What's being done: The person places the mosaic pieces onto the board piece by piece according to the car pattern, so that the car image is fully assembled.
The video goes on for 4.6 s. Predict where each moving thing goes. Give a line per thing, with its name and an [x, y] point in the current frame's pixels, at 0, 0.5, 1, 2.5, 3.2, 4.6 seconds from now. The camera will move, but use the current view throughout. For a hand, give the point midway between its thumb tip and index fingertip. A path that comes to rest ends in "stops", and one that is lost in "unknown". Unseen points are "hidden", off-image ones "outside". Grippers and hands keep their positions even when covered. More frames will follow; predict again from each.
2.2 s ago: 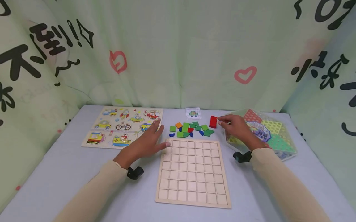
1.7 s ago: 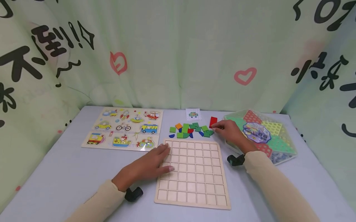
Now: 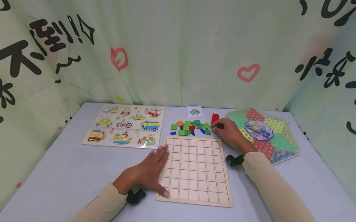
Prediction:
dark green quarter-circle tile: [213, 128] [207, 130] [195, 136] [184, 157] stops
right hand: [217, 128] [211, 129] [199, 135] [187, 154] [187, 153] [189, 129]

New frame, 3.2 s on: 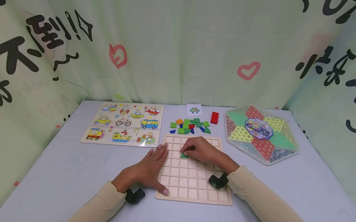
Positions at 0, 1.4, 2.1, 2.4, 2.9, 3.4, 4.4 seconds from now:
light green square tile: [181, 131] [181, 131] [181, 131] [181, 132] [181, 131] [181, 131] [188, 133]
right hand: [187, 152] [189, 128] [184, 127] [182, 127] [184, 129] [184, 129] [192, 130]

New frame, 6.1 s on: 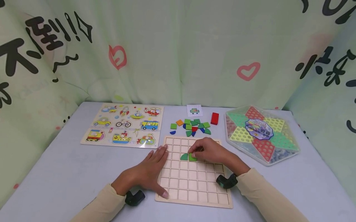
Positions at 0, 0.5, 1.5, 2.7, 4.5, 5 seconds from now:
right hand: [195, 154] [194, 153] [202, 139] [212, 128] [211, 130] [209, 131]

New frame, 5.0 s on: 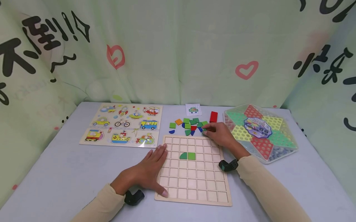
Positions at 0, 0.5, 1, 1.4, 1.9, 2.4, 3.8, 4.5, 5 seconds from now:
dark green quarter-circle tile: [205, 131] [204, 133] [202, 142] [198, 151] [199, 157] stops
right hand: [208, 130] [208, 132] [205, 141] [201, 148] [201, 153] [201, 154] [197, 138] [193, 128] [190, 130]

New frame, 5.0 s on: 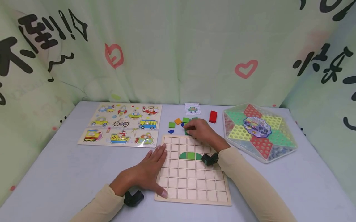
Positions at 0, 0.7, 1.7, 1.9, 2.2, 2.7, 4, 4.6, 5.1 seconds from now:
dark green quarter-circle tile: [187, 133] [191, 131] [193, 130] [193, 129] [195, 127] [195, 128] [184, 144] [177, 155] [173, 163]
right hand: [190, 129] [193, 129] [196, 128] [197, 127] [198, 125] [198, 127] [188, 142] [182, 153] [178, 161]

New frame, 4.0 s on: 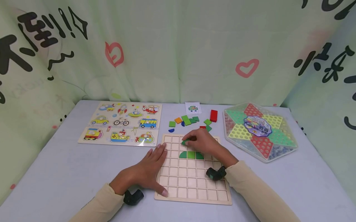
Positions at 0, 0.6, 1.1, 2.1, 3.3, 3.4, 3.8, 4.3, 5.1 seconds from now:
dark green quarter-circle tile: [184, 143] [178, 154] [173, 162] stops
right hand: [189, 141] [182, 152] [178, 160] [179, 161] [201, 130] [203, 128] [210, 122] [213, 120] [208, 120]

